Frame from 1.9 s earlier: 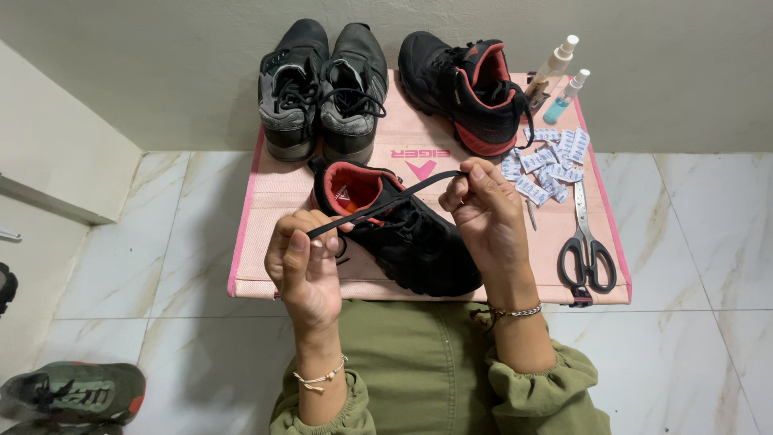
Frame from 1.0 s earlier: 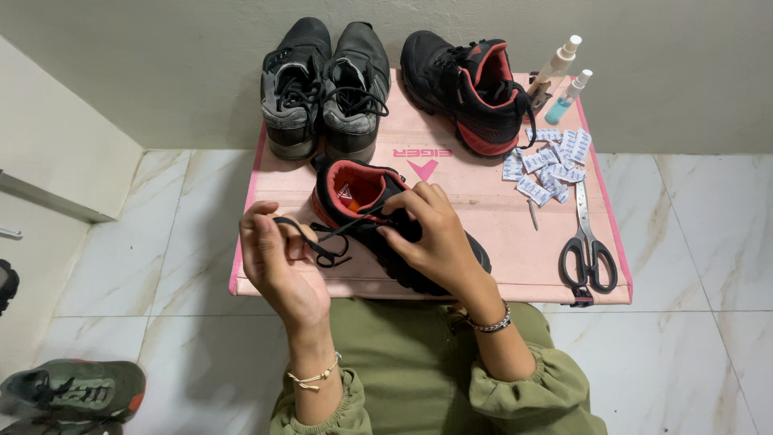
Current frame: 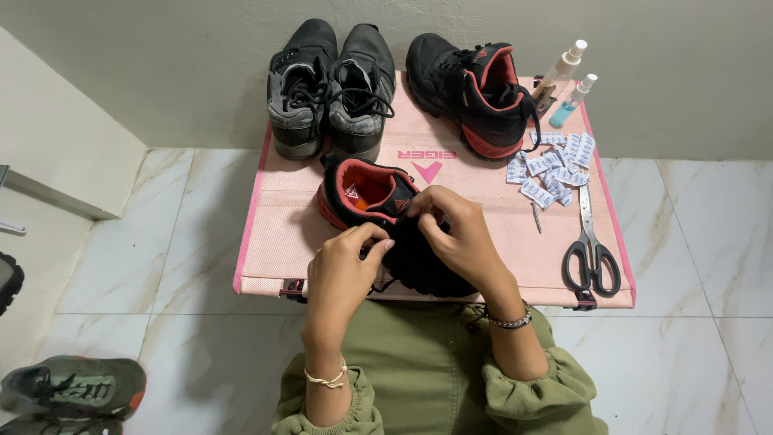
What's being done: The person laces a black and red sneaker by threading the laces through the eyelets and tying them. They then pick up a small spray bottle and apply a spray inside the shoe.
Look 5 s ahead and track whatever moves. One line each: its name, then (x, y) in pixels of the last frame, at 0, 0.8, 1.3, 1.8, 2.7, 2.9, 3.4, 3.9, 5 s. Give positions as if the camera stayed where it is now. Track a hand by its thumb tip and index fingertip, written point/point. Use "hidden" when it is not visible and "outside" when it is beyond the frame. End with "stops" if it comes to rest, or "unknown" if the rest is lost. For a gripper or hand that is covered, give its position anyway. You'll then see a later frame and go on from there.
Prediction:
black shoelace: (389, 232) (386, 226) (387, 223) (397, 223) (380, 226) (387, 234) (383, 224) (384, 226) (401, 221)
left hand: (391, 242)/(389, 244) (374, 226)/(370, 224) (379, 214)/(371, 217) (394, 217)/(392, 218) (334, 221)/(345, 213) (376, 233)/(372, 244) (368, 227)/(363, 226) (377, 231)/(369, 233) (397, 212)/(392, 219)
right hand: (420, 214)/(409, 213) (395, 222)/(398, 214) (393, 232)/(397, 217) (386, 222)/(385, 214) (398, 214)/(395, 206) (403, 212)/(398, 202) (399, 215)/(394, 210) (391, 223)/(391, 210) (387, 214)/(382, 210)

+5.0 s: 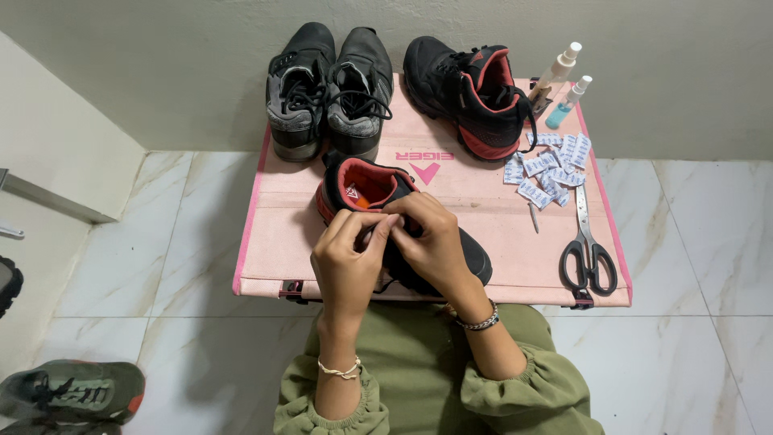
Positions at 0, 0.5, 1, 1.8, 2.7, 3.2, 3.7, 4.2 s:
black shoelace: (397, 222) (428, 202) (440, 230) (409, 229) (409, 226) (403, 217) (406, 214) (419, 213)
left hand: (393, 214)/(388, 221) (405, 223)/(406, 207) (430, 266)/(436, 271) (438, 276)/(443, 276) (399, 245)/(387, 245) (373, 214)/(384, 236) (340, 222)/(384, 231) (380, 230)/(426, 231)
right hand: (384, 215)/(379, 212) (462, 177)/(446, 179) (459, 181)/(457, 165) (406, 226)/(403, 218) (412, 198)/(417, 209) (416, 192)/(427, 195) (424, 193)/(432, 189) (422, 204)/(415, 210)

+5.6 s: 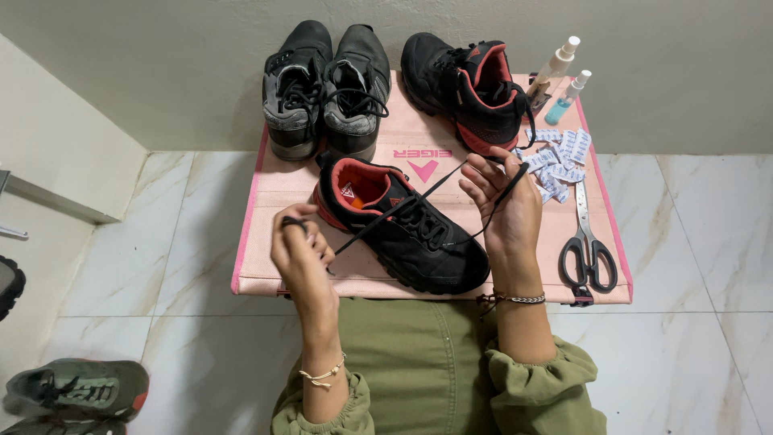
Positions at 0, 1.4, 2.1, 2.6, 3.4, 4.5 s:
left hand: (292, 211)/(315, 210) (377, 231)/(360, 223) (353, 243)/(366, 219) (344, 248)/(362, 219) (348, 244)/(368, 215) (371, 211)/(369, 212)
right hand: (512, 160)/(493, 152) (416, 189)/(405, 179) (402, 174)/(399, 176) (403, 175)/(396, 174) (425, 188)/(404, 186) (403, 176)/(400, 172)

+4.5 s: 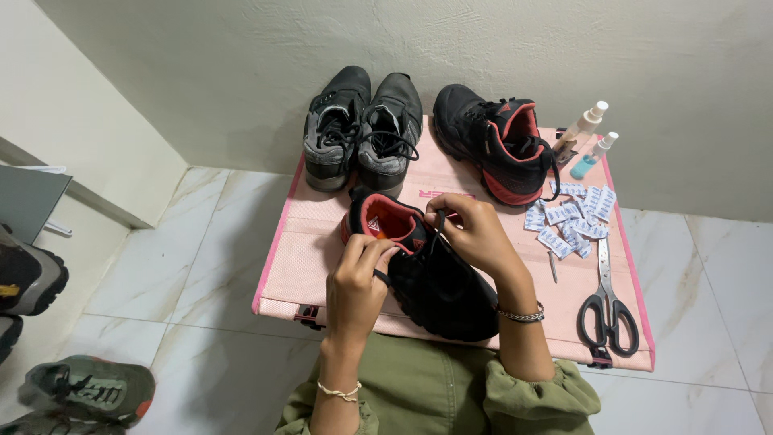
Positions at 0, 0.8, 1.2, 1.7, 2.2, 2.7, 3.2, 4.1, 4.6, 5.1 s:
black and red sneaker: (418, 267) (423, 265) (422, 265) (424, 264) (431, 257) (456, 258) stops
black shoelace: (428, 245) (434, 240) (436, 247) (433, 242) (467, 247) (485, 242) (482, 239) (472, 242) (457, 239) (442, 234)
left hand: (395, 249)/(393, 250) (405, 276)/(410, 234) (417, 245)/(408, 231) (421, 247)/(419, 244) (440, 248)/(440, 247) (463, 221)/(462, 218) (448, 213)/(459, 205) (473, 229)/(480, 229) (421, 254)/(419, 265) (374, 225)/(376, 233)
right hand: (428, 218)/(425, 214) (445, 217)/(435, 220) (445, 245)/(443, 241) (439, 240)/(435, 244) (489, 231)/(492, 244) (503, 222)/(504, 232) (491, 242)/(483, 236) (470, 236)/(461, 246) (493, 220)/(478, 231) (474, 226)/(460, 238)

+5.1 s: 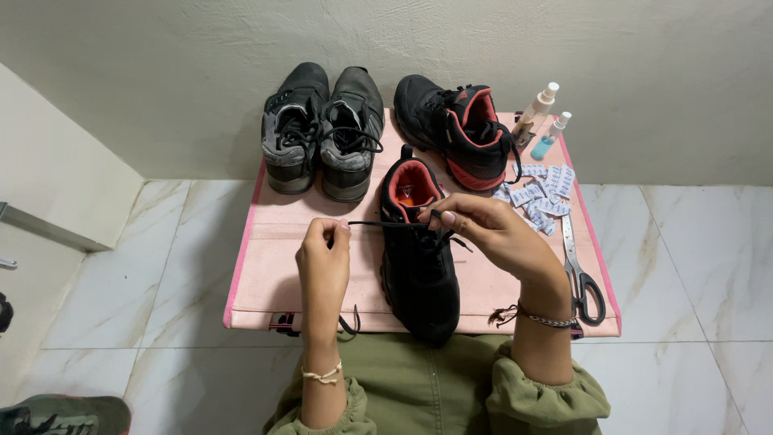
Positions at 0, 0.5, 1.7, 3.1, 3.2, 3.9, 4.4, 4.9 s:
black shoelace: (408, 226) (413, 230) (418, 217) (433, 214) (433, 212) (428, 215) stops
left hand: (340, 223)/(343, 232) (399, 234)/(392, 229) (402, 200)/(411, 207) (425, 222)/(448, 211) (426, 223)/(446, 207) (428, 220)/(423, 219) (426, 207)/(415, 207) (422, 201)/(415, 206)
right hand: (437, 215)/(424, 228) (424, 212)/(413, 225) (425, 213)/(414, 221) (442, 220)/(422, 196) (434, 216)/(422, 200) (427, 208)/(423, 205) (422, 234)/(432, 226) (423, 224)/(439, 221)

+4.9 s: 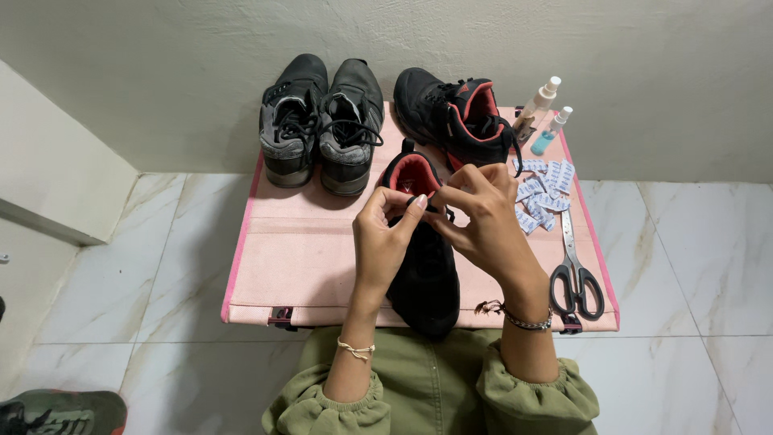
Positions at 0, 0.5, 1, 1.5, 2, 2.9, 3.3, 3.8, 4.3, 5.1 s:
left hand: (423, 197)/(416, 201) (377, 190)/(376, 195) (375, 190)/(372, 197) (380, 186)/(388, 189) (431, 210)/(410, 210) (444, 206)/(421, 213) (403, 195)/(406, 201) (399, 186)/(412, 180) (439, 207)/(430, 188) (428, 225)/(431, 200)
right hand: (424, 220)/(441, 217) (465, 228)/(475, 237) (467, 230)/(471, 237) (464, 224)/(471, 231) (451, 213)/(468, 221) (436, 215)/(444, 221) (441, 202)/(446, 210) (442, 202)/(448, 208) (438, 209)/(446, 215) (456, 177)/(455, 189)

